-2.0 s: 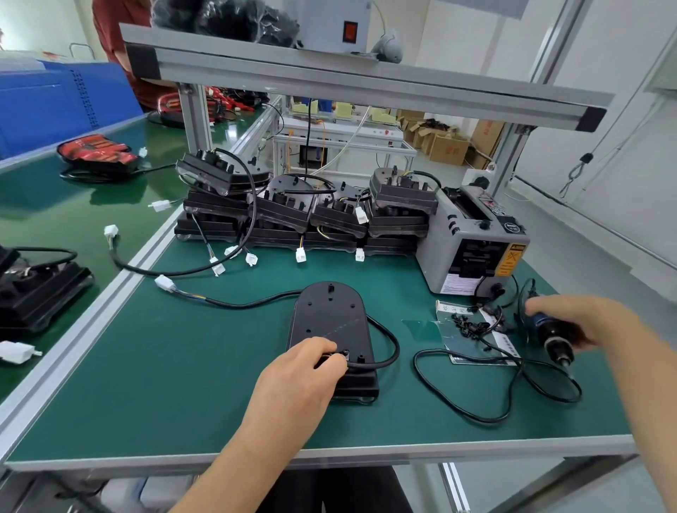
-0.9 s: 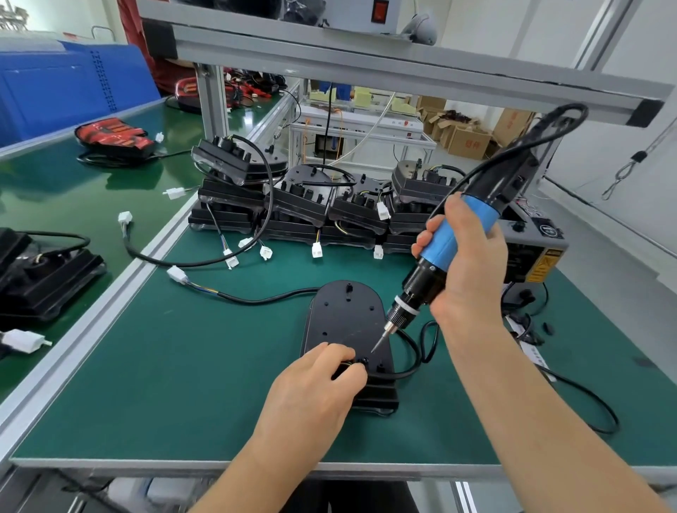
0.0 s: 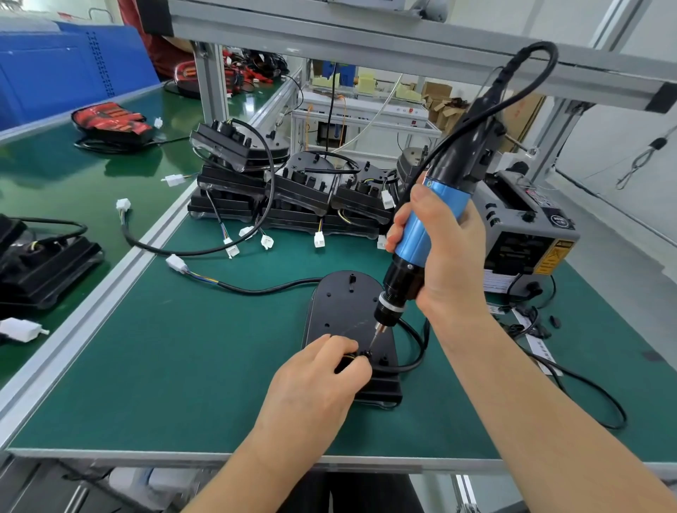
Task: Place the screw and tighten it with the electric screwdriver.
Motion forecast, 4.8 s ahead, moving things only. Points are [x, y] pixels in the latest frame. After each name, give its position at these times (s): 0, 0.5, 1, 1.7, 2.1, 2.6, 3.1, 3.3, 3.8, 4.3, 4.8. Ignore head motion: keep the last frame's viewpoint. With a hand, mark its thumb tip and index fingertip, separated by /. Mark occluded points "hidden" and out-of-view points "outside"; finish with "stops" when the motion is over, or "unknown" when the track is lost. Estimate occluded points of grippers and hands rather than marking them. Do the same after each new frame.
blue and black electric screwdriver: [431, 217] [423, 220] [465, 213] [625, 327] [578, 340] [576, 341] [578, 330] stops
right hand: [407, 192]/[410, 193] [394, 196]/[401, 199] [440, 182]/[448, 181] [583, 304]/[621, 316] [547, 307]/[590, 312] [544, 308]/[590, 300] [582, 281]/[585, 282] [547, 258]/[545, 264] [524, 258]/[525, 262] [520, 252]/[523, 255] [527, 255]/[540, 259]

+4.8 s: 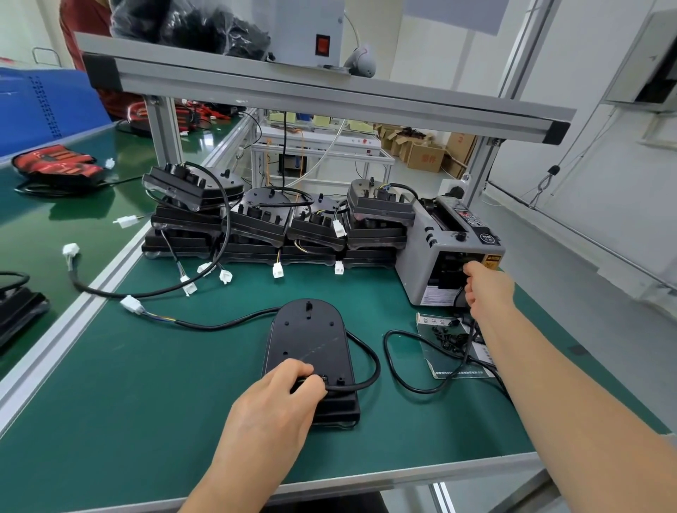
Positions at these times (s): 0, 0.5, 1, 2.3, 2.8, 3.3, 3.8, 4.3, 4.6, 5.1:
small piece of tape: [464, 269] [343, 314] [288, 348] [285, 351] [286, 352] [286, 353] [286, 354] [286, 355] [286, 355] hidden
left hand: [306, 409]/[308, 402] [262, 351]/[275, 343] [271, 367]/[279, 341] [270, 365]/[282, 337] [262, 373]/[285, 342] [246, 398]/[275, 364] [246, 402]/[281, 359] [223, 340]/[246, 298] [188, 327]/[201, 316] [263, 351]/[281, 343]
right hand: [464, 270]/[474, 273] [343, 307]/[341, 312] [286, 340]/[292, 348] [291, 341]/[303, 354] [289, 342]/[294, 355] [284, 342]/[289, 344] [334, 337]/[317, 336] [329, 375]/[329, 357] [327, 422]/[335, 348] [328, 405]/[331, 343]

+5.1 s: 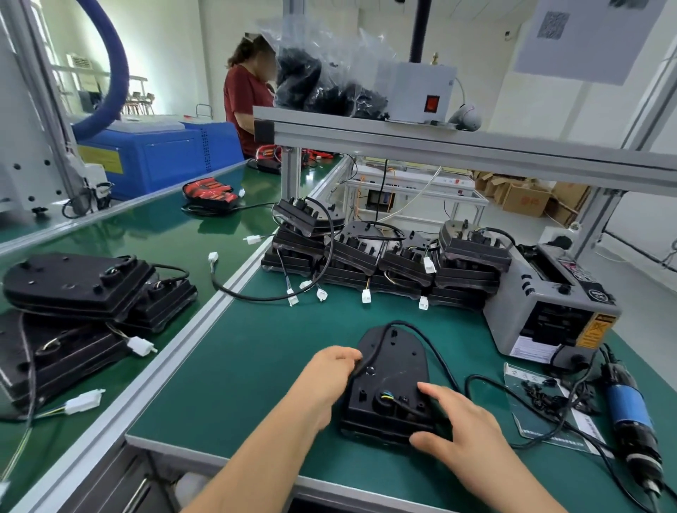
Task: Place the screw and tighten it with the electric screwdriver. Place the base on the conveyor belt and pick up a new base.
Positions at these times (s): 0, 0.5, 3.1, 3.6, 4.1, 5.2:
black plastic base with cable: [392, 383] [392, 378] [178, 255] stops
black plastic base with cable: [308, 217] [308, 217] [308, 217] hidden hidden [377, 345]
left hand: [351, 364]/[368, 360] [360, 387]/[364, 388] unknown

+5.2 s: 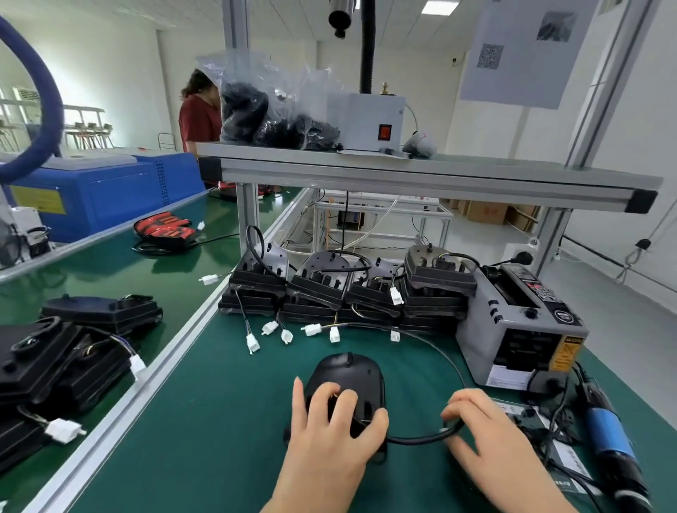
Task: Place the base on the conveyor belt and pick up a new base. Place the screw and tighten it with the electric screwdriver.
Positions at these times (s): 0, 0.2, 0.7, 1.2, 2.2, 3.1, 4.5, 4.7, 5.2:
black plastic base with cable: [344, 400] [346, 407] [354, 417] stops
small black cable clamp: hidden hidden hidden hidden [530, 413] [474, 396] [382, 429] [384, 442] [382, 457]
left hand: [334, 443]/[371, 410] [358, 482]/[384, 442] [348, 447]/[359, 421] [365, 451]/[362, 454] [356, 479]/[362, 476] [371, 459]/[367, 468] [384, 442]/[377, 442] [388, 449]/[382, 443] [372, 463]/[383, 473]
right hand: [447, 442]/[444, 427] [438, 446]/[428, 433] [444, 466]/[421, 423] [379, 469]/[373, 458] [546, 398]/[530, 398] [475, 399]/[473, 398] [382, 432]/[386, 430] [384, 441]/[386, 440] [380, 470]/[380, 461]

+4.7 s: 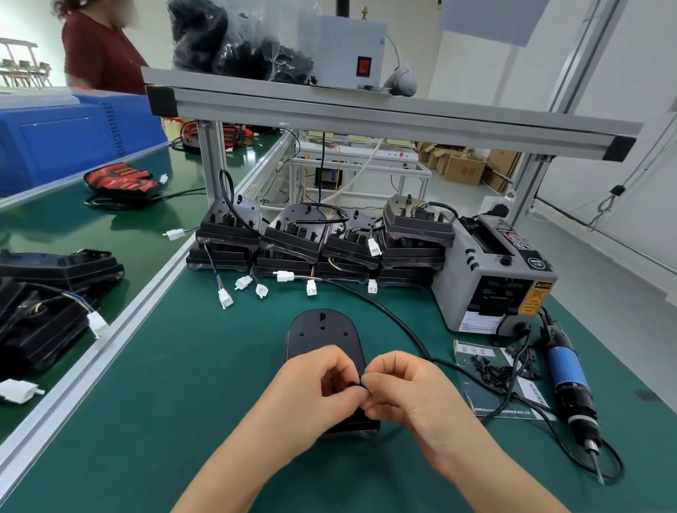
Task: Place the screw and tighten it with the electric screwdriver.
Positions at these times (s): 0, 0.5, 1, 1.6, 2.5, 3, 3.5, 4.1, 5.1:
small black cable clamp: [361, 384] [358, 398] [352, 397] [346, 388] [345, 392] stops
left hand: [364, 390]/[358, 385] [349, 404]/[359, 412] [337, 401]/[341, 387] [336, 383]/[339, 391] [340, 392]/[341, 397] [341, 377]/[342, 394] [342, 383]/[346, 390] [342, 375]/[344, 385] [342, 375]/[348, 385]
right hand: [361, 383]/[362, 382] [356, 409]/[356, 401] [355, 408]/[356, 399] [348, 394]/[348, 390] [352, 393]/[347, 391] [350, 394]/[348, 393] [350, 400]/[352, 399] [486, 356]/[484, 359] [401, 355]/[394, 353]

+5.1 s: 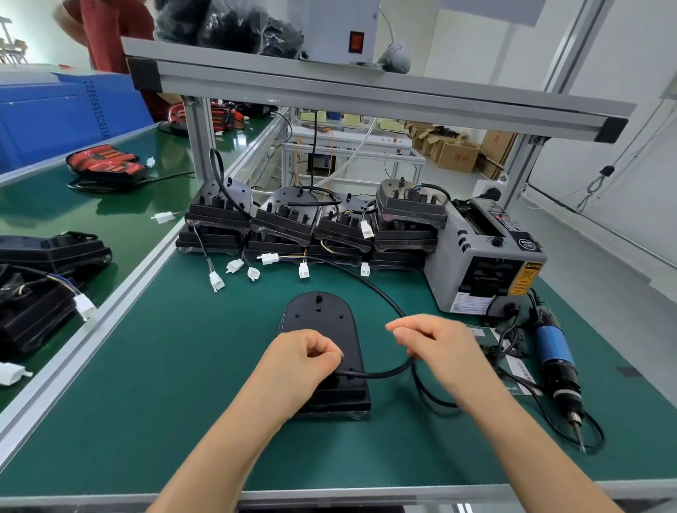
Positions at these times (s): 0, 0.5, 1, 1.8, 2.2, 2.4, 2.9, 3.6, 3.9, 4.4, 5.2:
small black screw: [388, 329] [341, 355] [341, 357] [336, 366] stops
left hand: [334, 353]/[340, 363] [336, 353]/[343, 361] [335, 355]/[344, 361] [311, 373]/[324, 372] [309, 384]/[325, 376] [308, 390]/[324, 376] [309, 388]/[324, 377] [334, 371]/[323, 366] [332, 370]/[321, 367] [327, 374]/[317, 378] [325, 373]/[315, 378]
right hand: [393, 333]/[385, 331] [343, 362]/[340, 360] [336, 362]/[343, 355] [331, 366]/[341, 369] [329, 366]/[338, 369] [329, 367]/[339, 366] [332, 365]/[336, 368] [335, 361]/[337, 368] [336, 366]/[338, 370] [339, 364]/[338, 369] [330, 361]/[335, 364]

